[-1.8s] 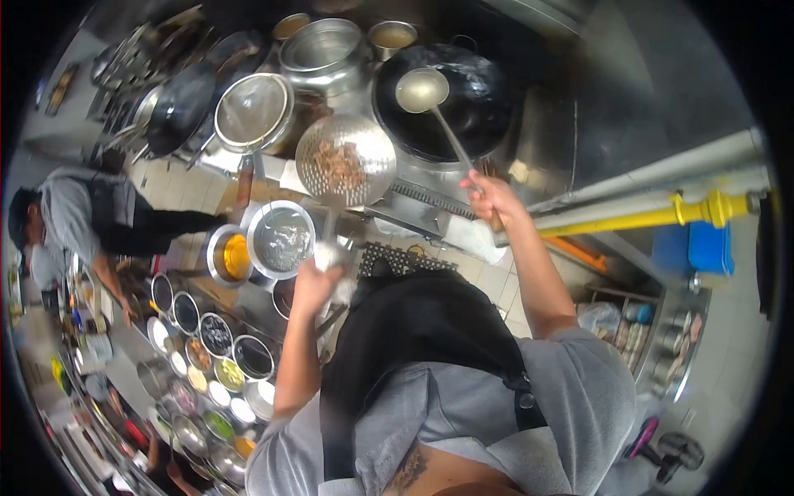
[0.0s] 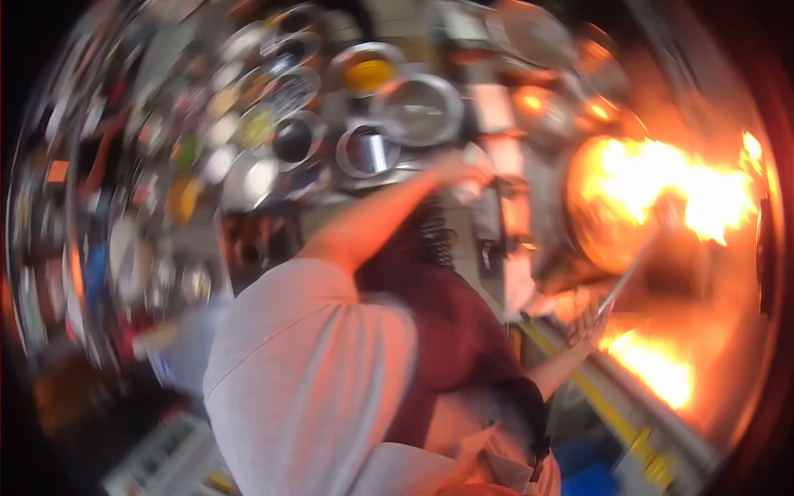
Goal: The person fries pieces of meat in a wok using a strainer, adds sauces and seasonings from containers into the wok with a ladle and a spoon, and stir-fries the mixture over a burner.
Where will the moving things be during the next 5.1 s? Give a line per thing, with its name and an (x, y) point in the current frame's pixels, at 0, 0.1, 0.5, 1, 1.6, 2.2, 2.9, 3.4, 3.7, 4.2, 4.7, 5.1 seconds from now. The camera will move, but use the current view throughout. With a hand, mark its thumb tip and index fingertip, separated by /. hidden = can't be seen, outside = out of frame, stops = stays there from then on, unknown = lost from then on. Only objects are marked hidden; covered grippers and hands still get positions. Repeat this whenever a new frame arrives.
long steel ladle with wooden grip: (658, 233) (627, 225) (616, 235) (593, 205) (623, 229) (630, 232) (655, 219) (658, 251) (655, 251) (651, 252) (614, 236) (619, 225)
crumpled white cloth: (475, 171) (432, 201) (230, 278) (201, 306) (357, 210) (555, 142) (609, 176) (636, 207) (635, 224) (633, 188) (562, 143) (446, 125)
small steel bowl: hidden hidden (194, 284) (195, 277) (404, 207) (578, 170) (615, 203) (636, 217) (643, 224) (644, 209) (598, 176) (493, 145)
fried meat pieces: hidden hidden (582, 214) (592, 209) (601, 205) (596, 208) (591, 207) (591, 207) (591, 207) (591, 207) (592, 196) (592, 192)
left hand: (474, 182)/(471, 177) (442, 210)/(444, 206) (220, 279)/(223, 275) (196, 296)/(202, 294) (371, 211)/(368, 206) (561, 157)/(540, 146) (613, 179)/(605, 169) (630, 198)/(640, 194) (628, 214)/(639, 213) (624, 194)/(628, 178) (573, 159)/(562, 144) (464, 138)/(455, 127)
right hand: (609, 311)/(602, 297) (589, 284)/(589, 284) (589, 253)/(580, 263) (564, 246)/(561, 245) (582, 265)/(576, 270) (597, 286)/(587, 283) (598, 265)/(592, 270) (597, 281)/(594, 285) (601, 276)/(597, 281) (593, 289)/(591, 291) (576, 278)/(571, 284) (581, 267)/(576, 274)

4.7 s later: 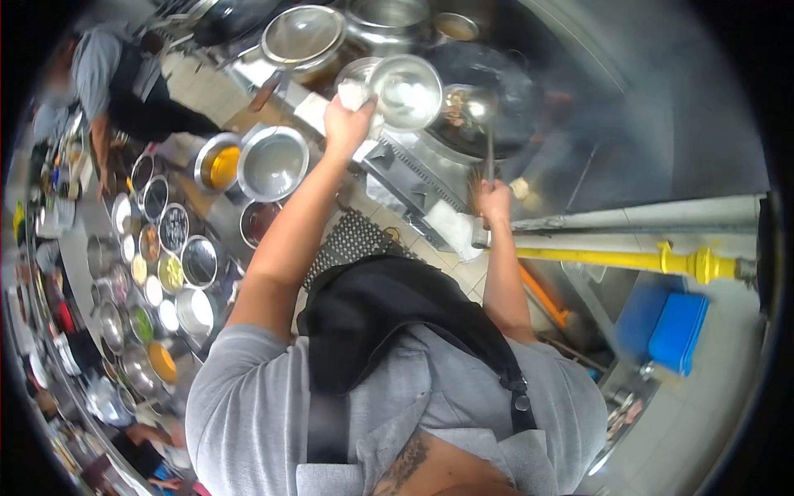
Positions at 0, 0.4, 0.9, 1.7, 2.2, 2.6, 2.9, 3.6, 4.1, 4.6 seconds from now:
long steel ladle with wooden grip: (486, 120) (485, 108) (489, 117) (520, 97) (514, 87) (519, 101) (472, 98) (416, 93) (196, 217) (188, 262)
crumpled white cloth: (356, 97) (266, 166) (347, 113) (460, 73) (484, 96) (381, 97) (266, 252) (230, 407) (232, 403) (227, 409)
small steel bowl: (404, 92) (304, 149) (385, 113) (488, 90) (491, 73) (427, 93) (307, 224) (206, 397) (196, 408) (196, 408)
left hand: (373, 100)/(360, 97) (280, 165)/(272, 162) (362, 117)/(348, 115) (461, 84)/(449, 77) (472, 93)/(474, 84) (403, 102)/(388, 93) (283, 244)/(279, 239) (217, 410)/(225, 405) (215, 401)/(235, 418) (236, 366)/(245, 370)
right hand: (485, 181)/(488, 190) (484, 169)/(487, 178) (498, 171)/(492, 178) (508, 181)/(512, 180) (496, 158)/(503, 156) (508, 164)/(512, 165) (483, 178)/(488, 174) (424, 143)/(423, 158) (270, 273)/(271, 272) (250, 289)/(257, 289)

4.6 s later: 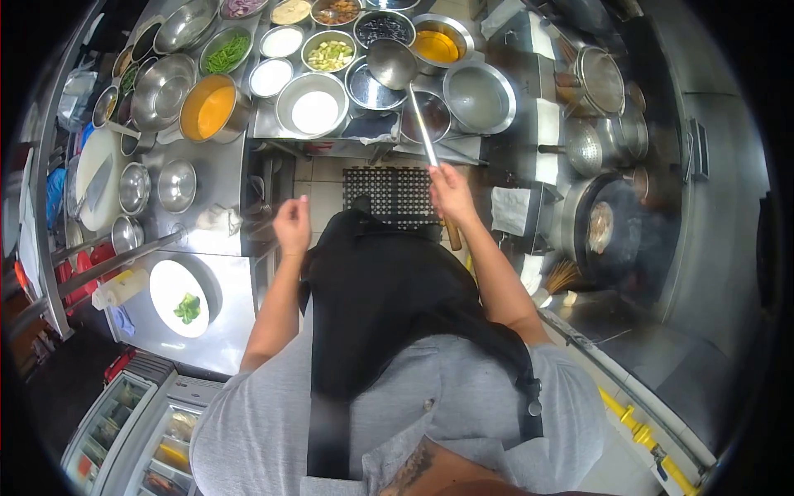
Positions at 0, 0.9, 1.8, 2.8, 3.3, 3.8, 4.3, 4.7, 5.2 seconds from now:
long steel ladle with wooden grip: (403, 78) (411, 87) (466, 85) (647, 227) (423, 21) (405, 30) (407, 29) (407, 22) (413, 19)
left hand: (304, 200)/(303, 211) (321, 200)/(322, 217) (391, 222)/(386, 235) (430, 206)/(420, 215) outside outside outside outside outside
right hand: (431, 170)/(427, 174) (448, 172)/(436, 179) (493, 179)/(477, 185) (590, 272)/(586, 269) (437, 105)/(434, 115) (417, 111)/(418, 123) (422, 107)/(420, 120) (422, 98)/(420, 113) (432, 94)/(423, 107)

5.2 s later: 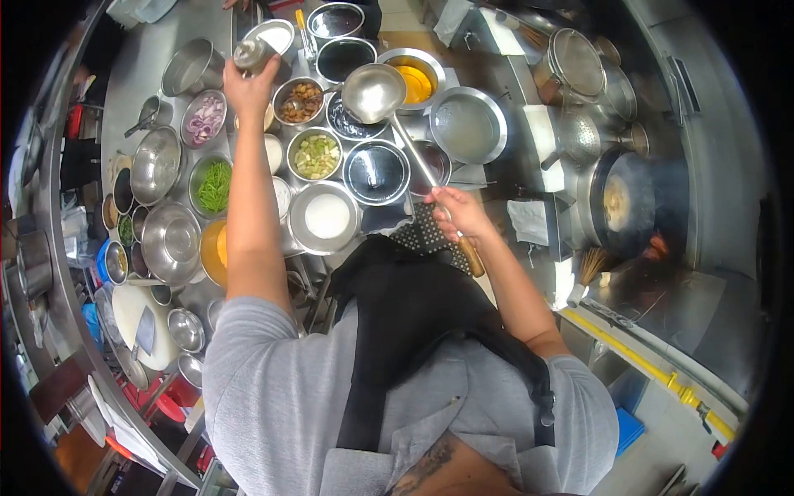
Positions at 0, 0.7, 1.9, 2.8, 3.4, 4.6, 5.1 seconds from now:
long steel ladle with wooden grip: (386, 108) (656, 204) (655, 249) (657, 246) (657, 245) (680, 171) (647, 147)
seasoning bottle: (252, 56) (428, 220) (633, 211) (643, 211) (635, 213) (476, 237) (407, 277)
left hand: (279, 60)/(250, 57) (430, 235)/(413, 199) (629, 223)/(634, 200) (639, 227)/(644, 201) (629, 227)/(634, 205) (488, 248)/(466, 224) (427, 276)/(388, 267)
right hand: (436, 191)/(432, 205) (625, 250)/(618, 245) (629, 276)/(623, 278) (633, 281)/(625, 279) (628, 279)/(623, 283) (655, 196)/(654, 196) (649, 158)/(649, 158)

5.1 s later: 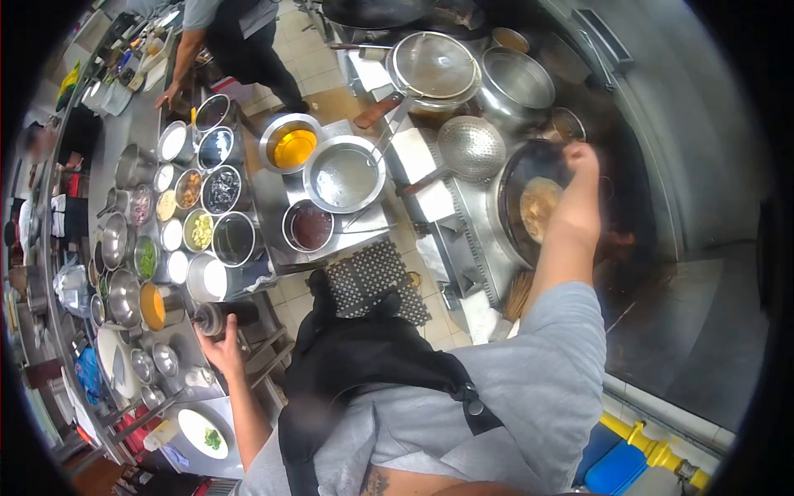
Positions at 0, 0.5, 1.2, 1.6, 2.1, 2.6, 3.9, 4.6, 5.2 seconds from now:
long steel ladle with wooden grip: (567, 129) (552, 112) (514, 76) (474, 89) (218, 119) (192, 159) (564, 211) (231, 128) (192, 157)
seasoning bottle: (215, 320) (137, 217) (173, 159) stops
left hand: (230, 319)/(206, 312) (150, 214)/(138, 214) (181, 160)/(166, 161) (179, 167)/(160, 171) (194, 248)/(194, 245) (197, 278)/(202, 278) (314, 290)/(323, 291) (276, 293)/(282, 291) (198, 266)/(206, 264)
right hand: (573, 141)/(574, 141) (541, 124)/(549, 128) (483, 152)/(483, 157) (461, 174)/(455, 190) (250, 192)/(252, 194) (230, 209)/(238, 212) (537, 287)/(541, 288) (283, 216)/(286, 218) (229, 207)/(237, 210)

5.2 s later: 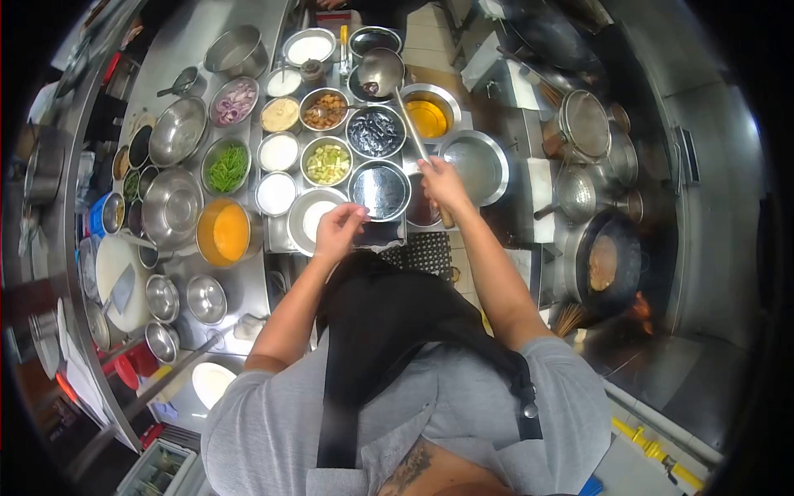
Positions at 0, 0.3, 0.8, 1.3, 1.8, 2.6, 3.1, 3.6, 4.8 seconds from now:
long steel ladle with wooden grip: (391, 86) (432, 75) (637, 255) (616, 185) (402, 33) (404, 36) (629, 176) (635, 331) (182, 238)
left hand: (361, 213)/(368, 214) (371, 200)/(379, 202) (408, 205)/(414, 210) (401, 213)/(407, 217) (349, 220)/(359, 220) (352, 243)/(361, 240) (450, 288)/(453, 286) (491, 335)/(492, 334) (189, 304)/(188, 291)
right hand: (421, 164)/(420, 169) (463, 173)/(452, 176) (600, 309)/(601, 310) (571, 259)/(565, 255) (411, 99)/(412, 105) (411, 98)/(411, 104) (601, 253)/(590, 248) (595, 357)/(592, 360) (270, 85)/(280, 80)

